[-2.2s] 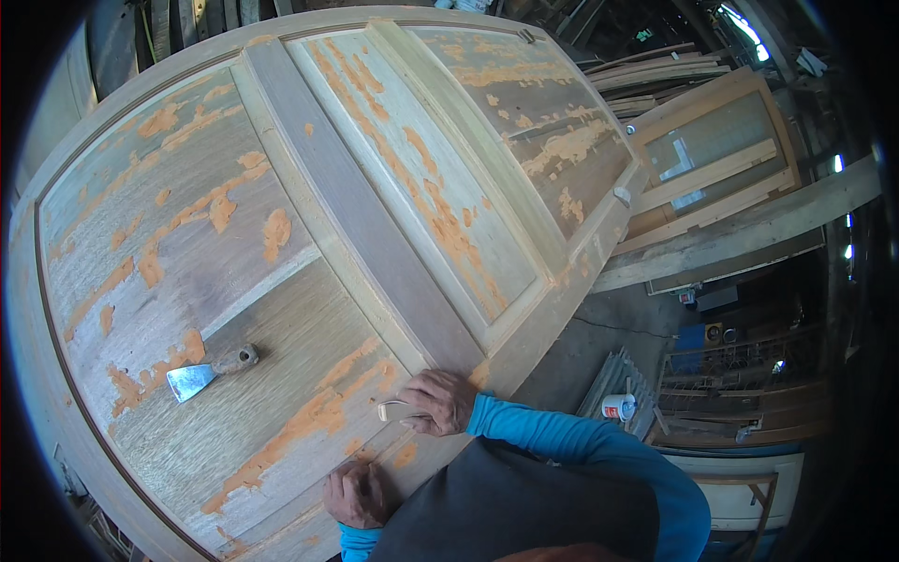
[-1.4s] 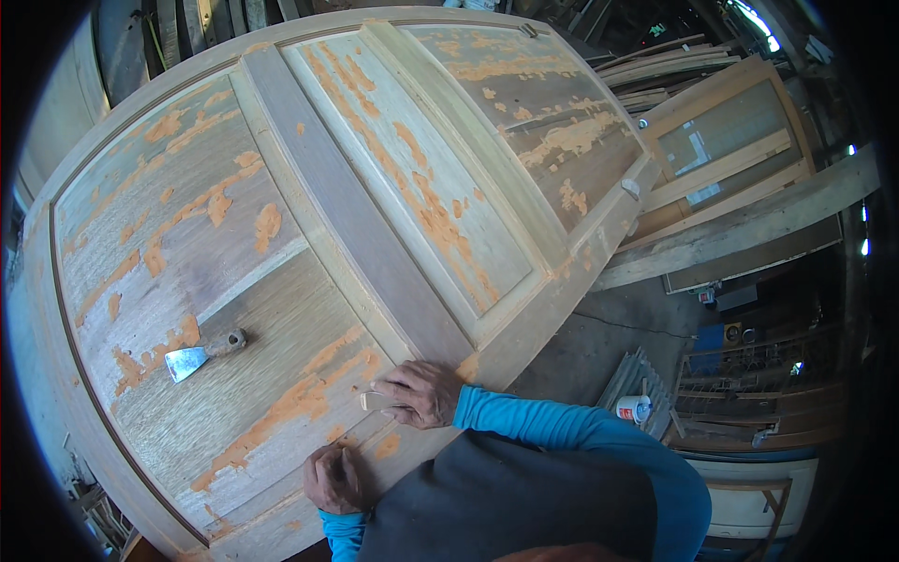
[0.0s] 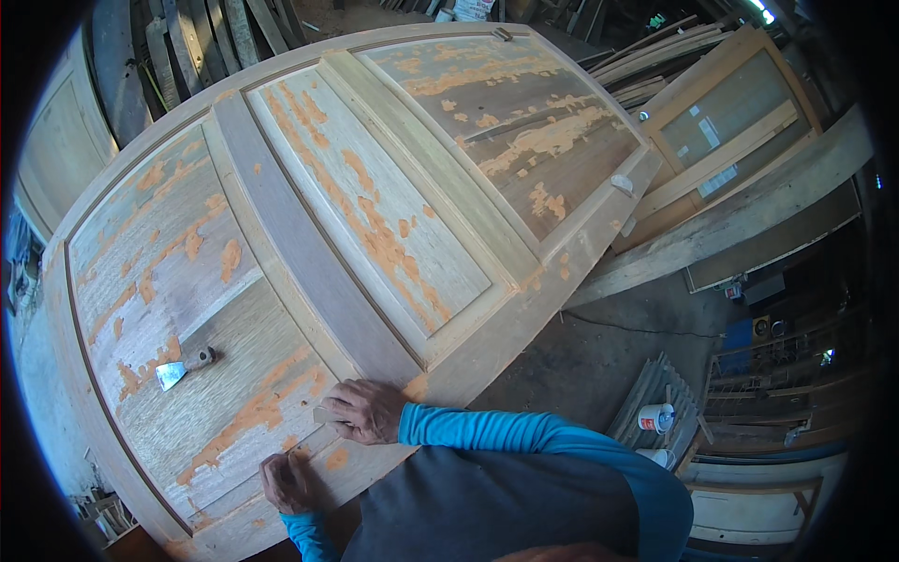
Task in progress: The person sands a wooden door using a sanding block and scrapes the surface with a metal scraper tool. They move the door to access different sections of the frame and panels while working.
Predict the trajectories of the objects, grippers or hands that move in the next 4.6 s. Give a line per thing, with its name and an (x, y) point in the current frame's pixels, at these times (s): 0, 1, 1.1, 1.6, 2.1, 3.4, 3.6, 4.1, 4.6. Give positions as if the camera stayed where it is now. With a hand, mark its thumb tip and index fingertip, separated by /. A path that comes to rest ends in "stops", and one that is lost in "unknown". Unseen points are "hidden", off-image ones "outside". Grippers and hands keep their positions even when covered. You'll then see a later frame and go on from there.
sanding block: (327, 412) (327, 414) (326, 415) (326, 411) (349, 419) hidden hidden (274, 487) (272, 487)
left hand: (291, 458)/(288, 464) (293, 458)/(289, 466) (293, 457)/(289, 466) (293, 454)/(291, 461) (190, 501)/(185, 504) (192, 508)/(187, 511) (210, 504)/(202, 500) (231, 502)/(225, 500) (234, 504)/(228, 500)
right hand: (336, 423)/(330, 407) (336, 425)/(328, 405) (336, 425)/(328, 405) (340, 419)/(329, 401) (358, 417)/(335, 410) (280, 486)/(273, 480) (285, 491)/(273, 482) (288, 496)/(272, 484) (283, 503)/(271, 484)

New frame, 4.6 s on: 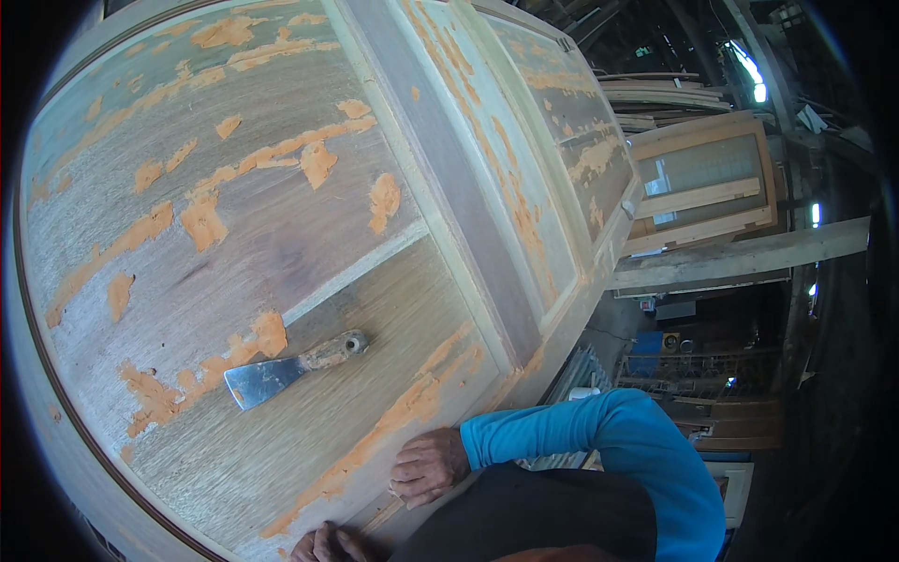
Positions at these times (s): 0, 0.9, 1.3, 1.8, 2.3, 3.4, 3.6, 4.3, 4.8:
sanding block: (395, 490) hidden hidden hidden hidden hidden hidden (411, 454) (359, 501)
left hand: (336, 529)/(320, 527) outside (179, 561)/outside outside outside outside outside outside outside
right hand: (414, 503)/(397, 487) (458, 431)/(456, 418) (463, 421)/(462, 406) (460, 423)/(460, 408) (411, 477)/(400, 470) (432, 449)/(433, 437) (447, 438)/(446, 427) (420, 455)/(418, 449) (361, 502)/(356, 498)

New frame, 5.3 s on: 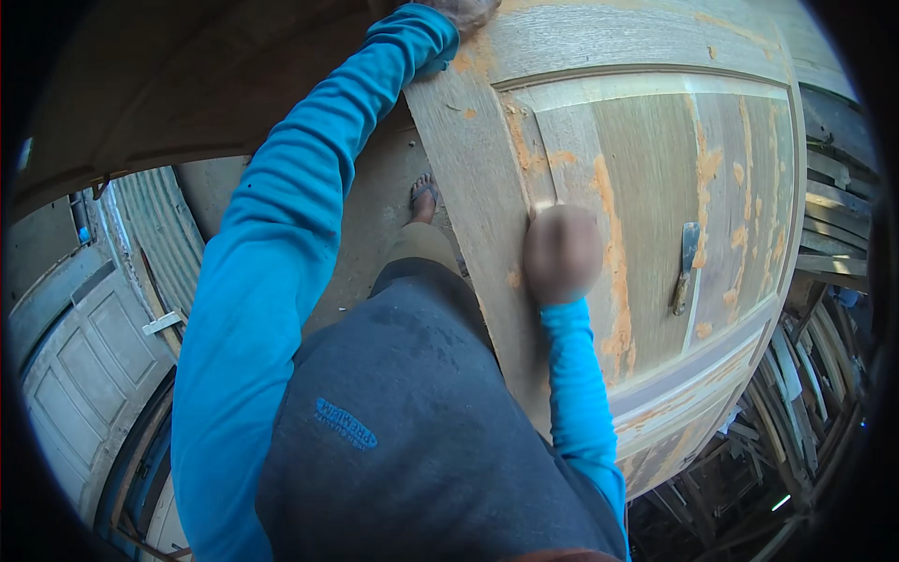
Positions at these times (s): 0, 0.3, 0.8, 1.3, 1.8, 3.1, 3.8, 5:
sanding block: (541, 214) (534, 169) (530, 170) (526, 105) (539, 144) (559, 297) (556, 282) (565, 351)
right hand: (534, 201)/(549, 200) (526, 162)/(540, 169) (522, 152)/(538, 156) (514, 112)/(532, 119) (529, 148)/(548, 148) (543, 289)/(560, 291) (540, 306)/(555, 314) (550, 352)/(569, 350)

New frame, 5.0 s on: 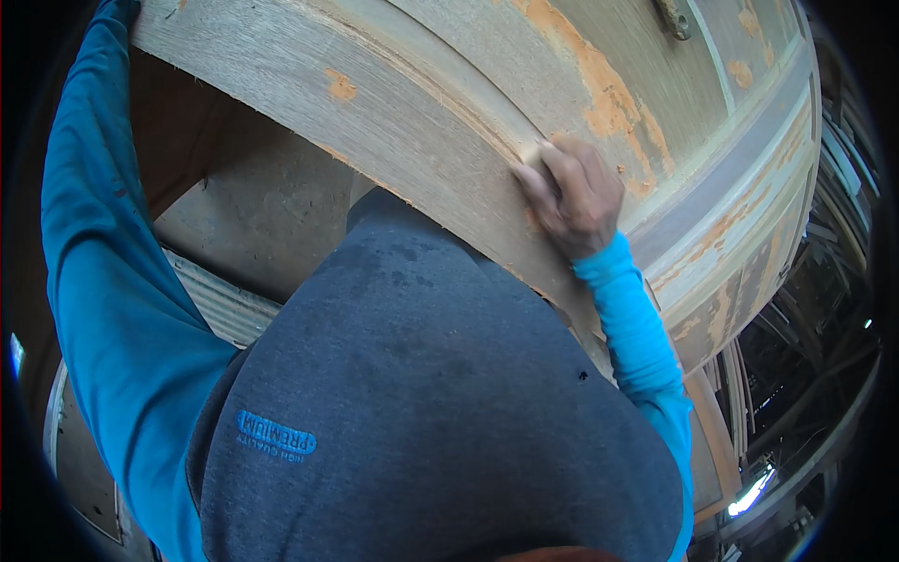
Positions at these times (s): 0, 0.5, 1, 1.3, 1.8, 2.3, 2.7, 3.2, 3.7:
sanding block: (537, 159) (486, 109) (412, 46) (380, 22) outside outside outside outside outside
right hand: (514, 170)/(543, 155) (475, 125)/(488, 95) (403, 57)/(415, 31) (372, 32)/(386, 8) (317, 2)/outside outside outside outside outside

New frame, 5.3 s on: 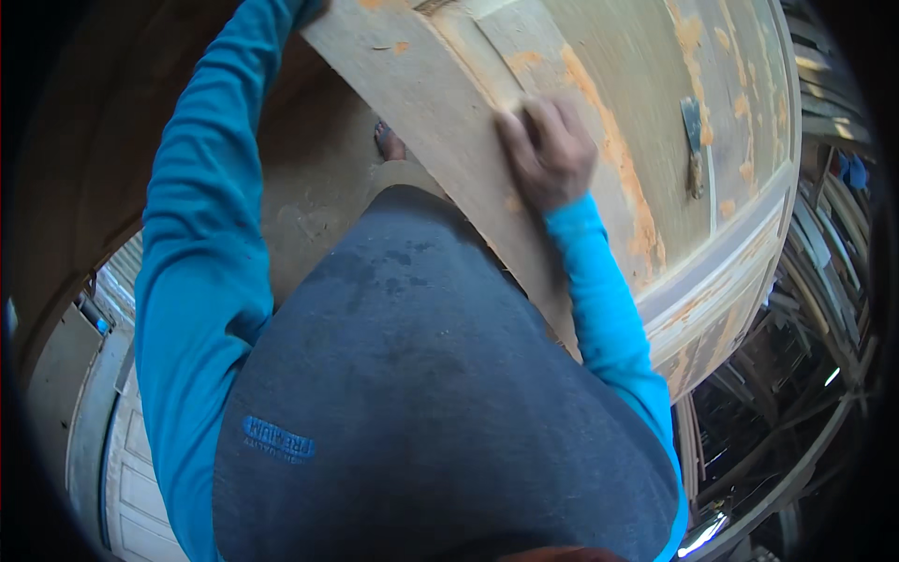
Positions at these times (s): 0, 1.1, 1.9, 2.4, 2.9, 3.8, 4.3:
sanding block: (523, 118) (435, 193) (373, 60) (377, 46) (378, 46) (378, 53) (385, 44)
metal scraper with wooden handle: (694, 149) (689, 134) (511, 122) (518, 113) (518, 114) (508, 83) (550, 118)
left hand: outside (451, 199)/(434, 178) (400, 67)/(372, 50) (400, 59)/(378, 50) (400, 58)/(377, 50) (403, 62)/(375, 48) (408, 66)/(387, 48)
right hand: (505, 114)/(523, 109) (684, 155)/(695, 154) (530, 157)/(534, 130) (531, 146)/(537, 118) (536, 142)/(538, 116) (523, 111)/(528, 100) (566, 148)/(569, 132)

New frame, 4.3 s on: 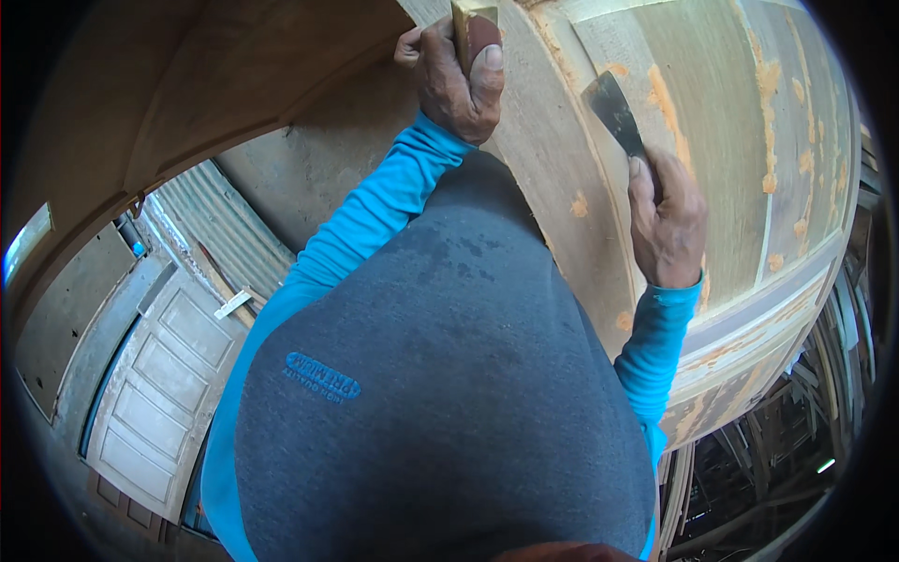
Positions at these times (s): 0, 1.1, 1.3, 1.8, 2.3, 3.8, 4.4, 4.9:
sanding block: (478, 31) (478, 33) (481, 38) (483, 32) (480, 35) (463, 28) (464, 30) (459, 22)
metal scraper with wooden handle: (627, 133) (599, 37) (582, 25) (602, 36) (603, 49) (602, 54) (592, 40) (620, 50)
left hand: (498, 57)/(478, 35) (499, 56)/(476, 25) (498, 61)/(474, 28) (502, 57)/(471, 18) (495, 59)/(468, 22) (483, 46)/(457, 31) (487, 45)/(465, 28) (480, 40)/(454, 21)
right hand: (636, 166)/(642, 151) (614, 57)/(619, 51) (597, 37)/(611, 38) (610, 52)/(631, 49) (609, 50)/(632, 48) (609, 66)/(628, 58) (605, 48)/(621, 40) (627, 67)/(650, 65)

